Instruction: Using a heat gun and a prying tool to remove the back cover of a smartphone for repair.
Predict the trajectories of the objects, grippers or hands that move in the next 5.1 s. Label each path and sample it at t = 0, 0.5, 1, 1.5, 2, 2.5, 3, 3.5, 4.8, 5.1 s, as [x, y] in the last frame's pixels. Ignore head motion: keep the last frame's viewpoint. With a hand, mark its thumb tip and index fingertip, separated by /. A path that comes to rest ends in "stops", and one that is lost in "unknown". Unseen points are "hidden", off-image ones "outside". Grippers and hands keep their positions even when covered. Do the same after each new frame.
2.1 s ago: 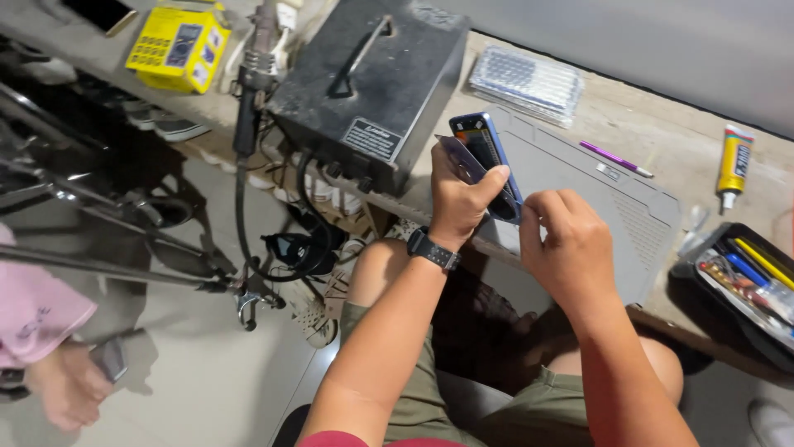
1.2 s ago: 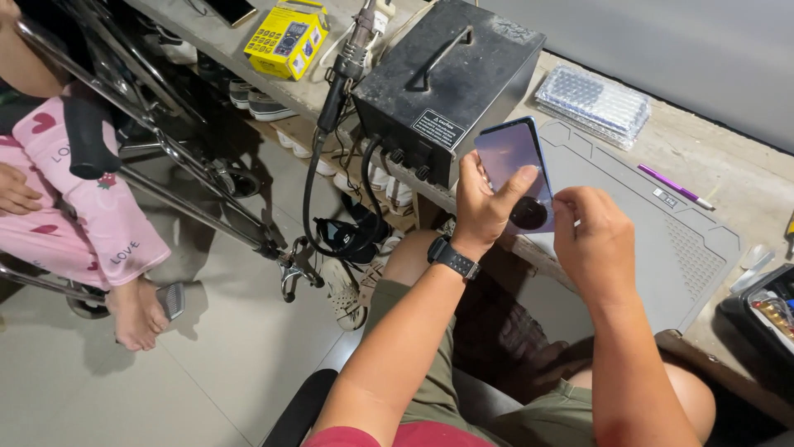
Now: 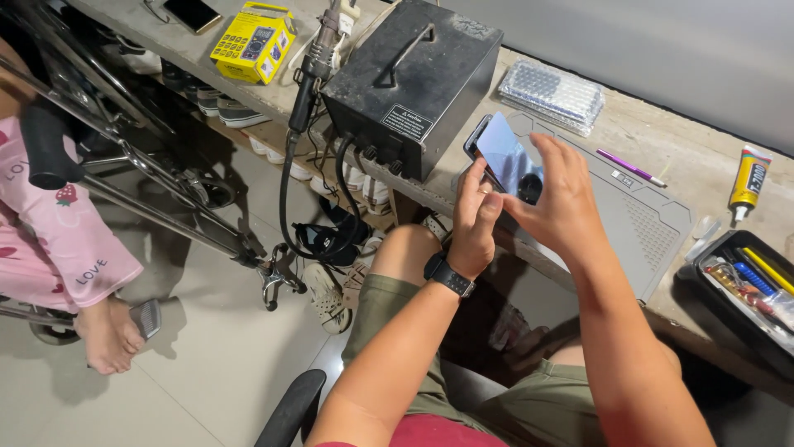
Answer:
blue smartphone with loose back cover: [506, 159] [510, 155] [529, 164] [536, 169] [539, 176] [552, 175] [555, 179] [539, 180] [512, 190] [504, 186]
left hand: [493, 200]/[480, 160] [521, 212]/[501, 162] [524, 198]/[493, 137] [545, 201]/[536, 131] [556, 208]/[546, 139] [569, 206]/[559, 136] [576, 208]/[547, 136] [569, 203]/[530, 144] [486, 175]/[508, 150] [465, 161]/[502, 140]
right hand: [496, 201]/[533, 135] [504, 188]/[530, 124] [526, 195]/[549, 122] [531, 201]/[549, 137] [567, 215]/[575, 191] [559, 205]/[568, 190] [581, 203]/[572, 207] [573, 200]/[563, 207] [515, 253]/[561, 199] [510, 241]/[561, 198]

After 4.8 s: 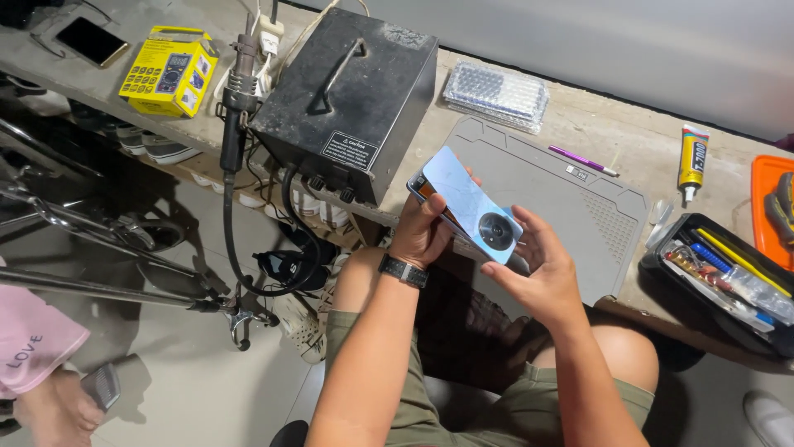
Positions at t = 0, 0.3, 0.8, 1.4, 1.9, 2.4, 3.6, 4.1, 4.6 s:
blue smartphone with loose back cover: [468, 205] [459, 201] [446, 202] [379, 244] [313, 284] [267, 286] [264, 252] [271, 248] [262, 251]
small blue prying pick: hidden hidden [484, 217] hidden hidden hidden [309, 246] [312, 243] hidden
left hand: [439, 194]/[458, 163] [414, 182]/[451, 152] [397, 179]/[451, 167] [321, 224]/[386, 198] [247, 273]/[306, 230] [194, 286]/[250, 245] [198, 255]/[250, 210] [206, 249]/[254, 214] [191, 256]/[243, 211]
right hand: [480, 269]/[518, 207] [474, 257]/[518, 205] [454, 261]/[497, 211] [389, 318]/[416, 245] [354, 350]/[373, 274] [294, 292]/[289, 270] [354, 214]/[355, 208] [339, 212]/[332, 204] [320, 197]/[320, 200]

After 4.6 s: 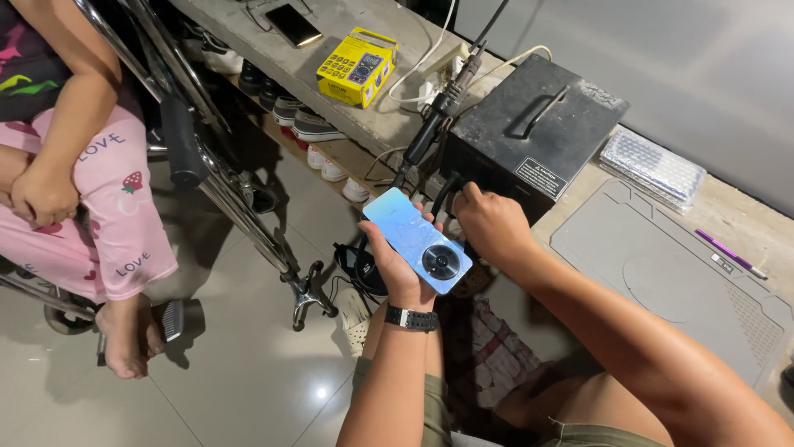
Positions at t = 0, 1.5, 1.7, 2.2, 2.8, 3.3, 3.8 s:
blue smartphone with loose back cover: [417, 240] [442, 246] [458, 252] [512, 271] [613, 271] [665, 259] [656, 259]
black heat gun handpiece with hose: [443, 108] [447, 103] [454, 100] [483, 60] outside outside outside
small blue prying pick: hidden [482, 255] [496, 264] [546, 291] hidden hidden hidden
left hand: [363, 224]/[407, 200] [396, 220]/[441, 210] [409, 225]/[462, 217] [478, 236]/[525, 236] [594, 242]/[605, 227] [673, 254]/[653, 222] [635, 230]/[633, 212]
right hand: [474, 208]/[471, 211] [401, 162]/[409, 172] [399, 155]/[400, 160] [417, 115]/[415, 118] outside outside outside

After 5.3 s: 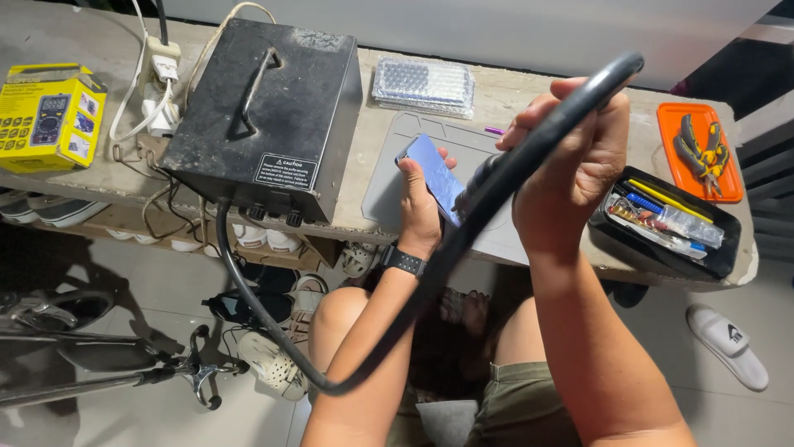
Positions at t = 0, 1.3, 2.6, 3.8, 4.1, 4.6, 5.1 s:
black heat gun handpiece with hose: [509, 171] [522, 168] [530, 165] [535, 172] [535, 176] [544, 172] [542, 181]
left hand: [399, 163]/[445, 151] [404, 163]/[438, 153] [416, 156]/[428, 151] [423, 155]/[427, 147] [423, 156]/[430, 143] [413, 156]/[444, 148] [409, 156]/[446, 148]
right hand: [589, 103]/[559, 99] [583, 110]/[561, 103] [590, 131]/[554, 120] [592, 130]/[568, 112] [596, 128]/[563, 121] [623, 130]/[587, 114] [601, 138]/[572, 128]

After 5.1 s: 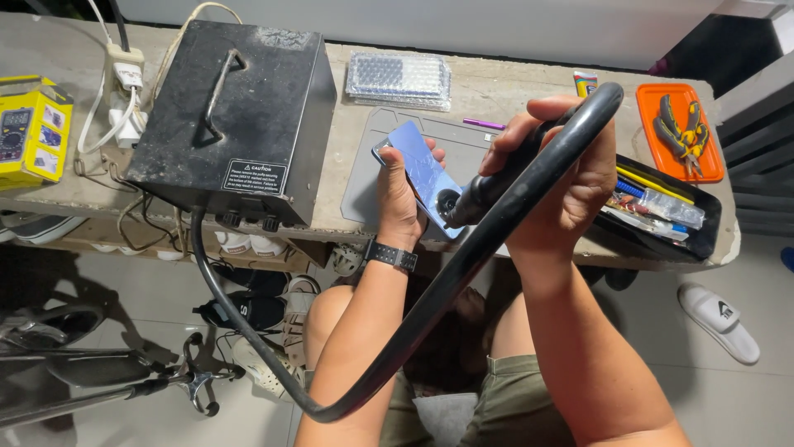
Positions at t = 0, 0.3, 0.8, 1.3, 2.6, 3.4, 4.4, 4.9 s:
black heat gun handpiece with hose: [506, 174] [515, 180] [550, 166] [525, 184] [537, 172] [535, 177] [499, 163] [521, 151]
small blue prying pick: hidden hidden [469, 192] [469, 193] [469, 201] [467, 201] [467, 209] [468, 209]
left hand: [383, 152]/[424, 141] [377, 152]/[429, 145] [362, 154]/[432, 142] [365, 154]/[429, 141] [362, 160]/[435, 145] [358, 161]/[428, 141] [378, 161]/[433, 147] [370, 162]/[441, 151]
right hand: [560, 127]/[535, 117] [576, 132]/[548, 122] [634, 107]/[602, 103] [597, 128]/[567, 115] [609, 111]/[587, 100] [606, 123]/[583, 110] [583, 111]/[555, 90] [618, 93]/[593, 68]

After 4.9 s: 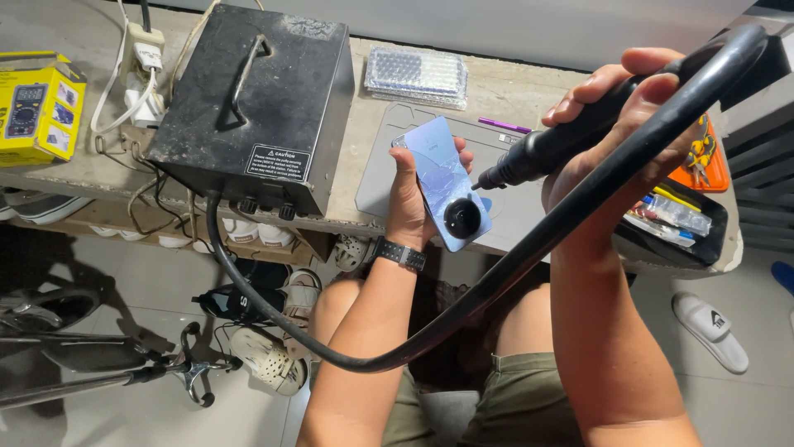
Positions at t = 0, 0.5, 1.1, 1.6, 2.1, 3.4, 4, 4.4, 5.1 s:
blue smartphone with loose back cover: [442, 183] [437, 182] [434, 185] [432, 182] [427, 178] [419, 181] [422, 181] [420, 183] [407, 179]
black heat gun handpiece with hose: [556, 143] [542, 146] [539, 146] [536, 146] [528, 148] [548, 166] [524, 133] [495, 156] [495, 172]
small blue prying pick: [485, 204] [477, 204] [470, 206] [462, 200] hidden [465, 193] [462, 199] hidden hidden
left hand: [393, 152]/[460, 145] [387, 149]/[454, 146] [378, 142]/[436, 128] [396, 136]/[427, 129] [392, 137]/[423, 124] [363, 142]/[414, 123] [375, 138]/[424, 120] [370, 140]/[418, 125] [353, 139]/[403, 126]
right hand: [662, 87]/[631, 65] [641, 88]/[609, 71] [632, 86]/[597, 76] [628, 88]/[590, 75] [620, 84]/[583, 78] [625, 107]/[596, 101] [609, 79]/[576, 67] [576, 91]/[541, 85] [552, 117]/[526, 107]

